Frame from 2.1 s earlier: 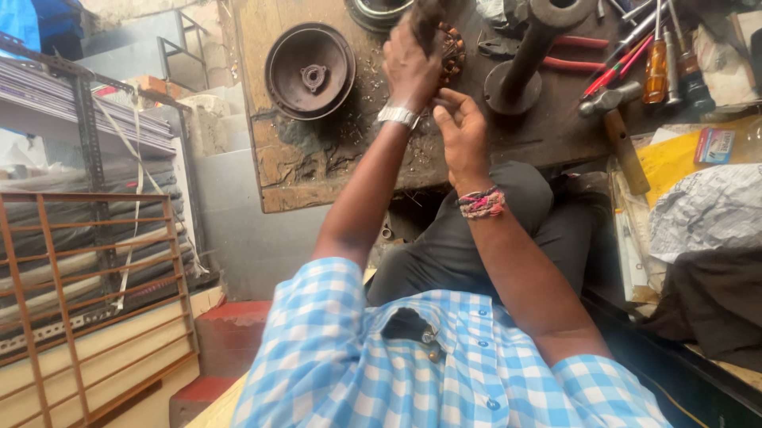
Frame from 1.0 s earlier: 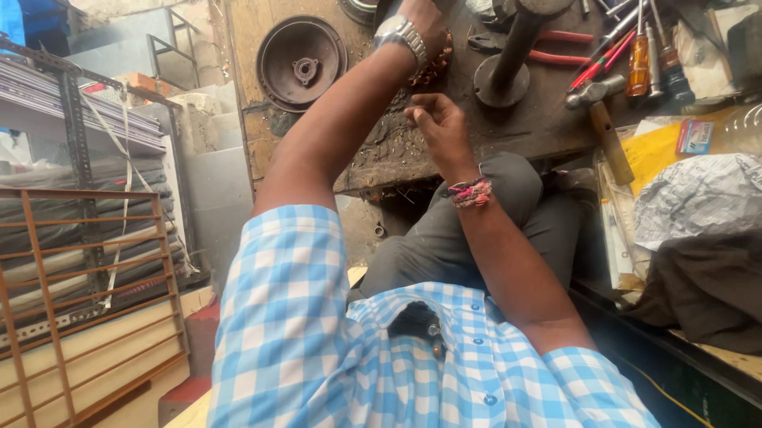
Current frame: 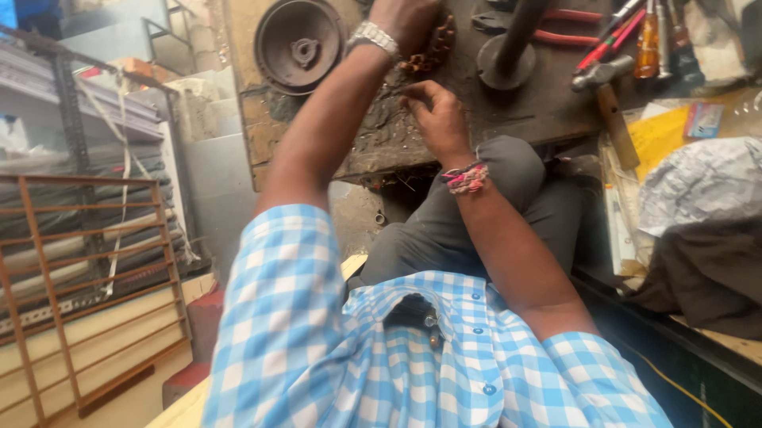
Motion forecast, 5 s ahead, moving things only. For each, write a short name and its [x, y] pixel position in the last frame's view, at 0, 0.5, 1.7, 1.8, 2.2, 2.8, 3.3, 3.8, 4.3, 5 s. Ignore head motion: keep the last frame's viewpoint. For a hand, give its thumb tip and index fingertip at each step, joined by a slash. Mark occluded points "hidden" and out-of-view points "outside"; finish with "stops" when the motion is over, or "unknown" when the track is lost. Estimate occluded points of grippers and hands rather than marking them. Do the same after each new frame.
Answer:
round metal fan motor cover: [300, 46] [300, 46] [300, 46] [300, 46] [300, 37] [351, 102] [375, 115] [381, 113] [380, 114] [383, 109]
dark brown rag: [384, 5] [383, 11] [393, 127] [407, 115] [419, 95] [441, 85] [462, 121] [510, 120] stops
left hand: [426, 10]/[421, 8] [372, 4]/outside [394, 143]/[400, 128] [371, 115]/[369, 111] [320, 75]/[323, 59] [313, 74]/[317, 82] [347, 106]/[338, 99] [395, 130]/[366, 101] [392, 128]/[366, 101] [381, 120]/[379, 111]
right hand: [412, 101]/[407, 94] [398, 113]/[399, 108] [418, 134]/[402, 104] [437, 130]/[421, 105] [427, 126]/[433, 94] [445, 102]/[468, 69] [489, 127]/[476, 103] [478, 128]/[492, 100] [485, 128]/[491, 109] [479, 123]/[486, 101]

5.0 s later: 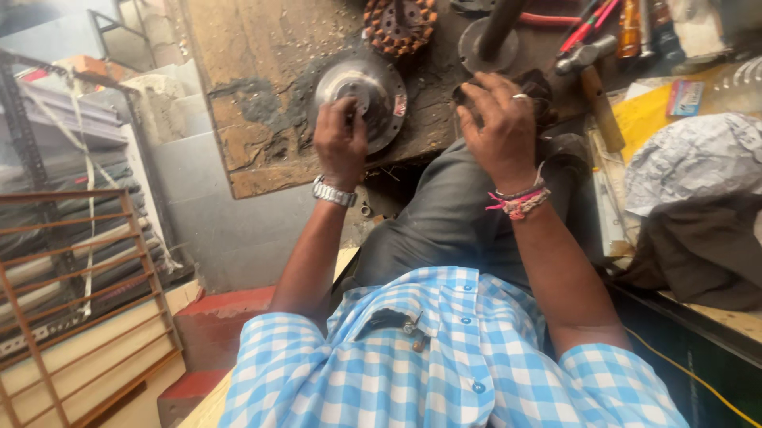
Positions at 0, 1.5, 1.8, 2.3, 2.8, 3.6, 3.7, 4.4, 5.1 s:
round metal fan motor cover: [358, 101] [358, 100] [358, 100] [366, 112] [361, 119] stops
dark-handled screwdriver: hidden [648, 15] [419, 70] [357, 56] [341, 55] hidden hidden [326, 80] [335, 67]
left hand: [358, 112]/[355, 102] [377, 119]/[323, 83] [385, 118]/[331, 81] [373, 107]/[355, 72] [354, 85]/[350, 87] [358, 96]/[352, 83] [356, 95]/[354, 85] [359, 91]/[346, 61] [339, 55]/[361, 53]
right hand: [461, 110]/[466, 85] [701, 52]/[698, 31] [422, 99]/[421, 63] [348, 63]/[346, 14] [341, 67]/[327, 33] [325, 34]/[313, 33] [299, 39]/[304, 55] [329, 75]/[326, 59] [304, 40]/[320, 60]

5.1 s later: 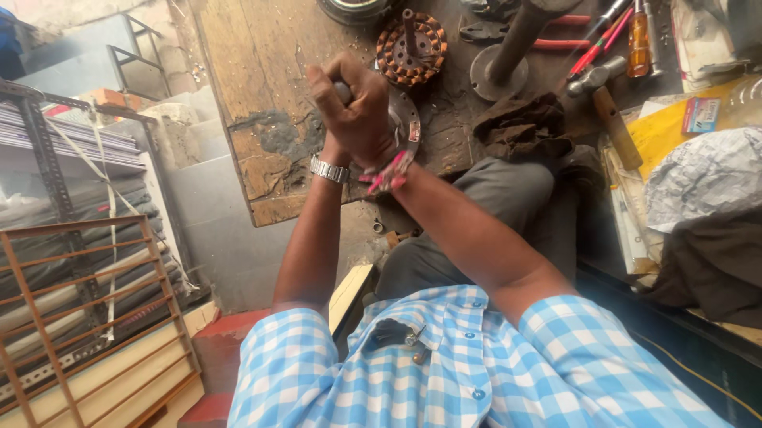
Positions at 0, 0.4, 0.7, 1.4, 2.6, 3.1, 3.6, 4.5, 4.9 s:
dark-handled screwdriver: [343, 93] [330, 65] hidden hidden hidden hidden hidden hidden hidden
left hand: [346, 81]/[367, 79] [334, 73]/[352, 70] [357, 89]/[357, 85] [361, 76]/[360, 85] [361, 94]/[349, 82] [373, 96]/[363, 104] [356, 110]/[356, 104] [356, 124]/[352, 120] [365, 137]/[353, 118]
right hand: [314, 71]/[329, 88] [304, 55]/[316, 59] [290, 117]/[317, 107] [332, 89]/[339, 77] [335, 105]/[323, 85] [334, 78]/[346, 57] [341, 96]/[317, 77] [335, 110]/[320, 97] [339, 126]/[326, 114]

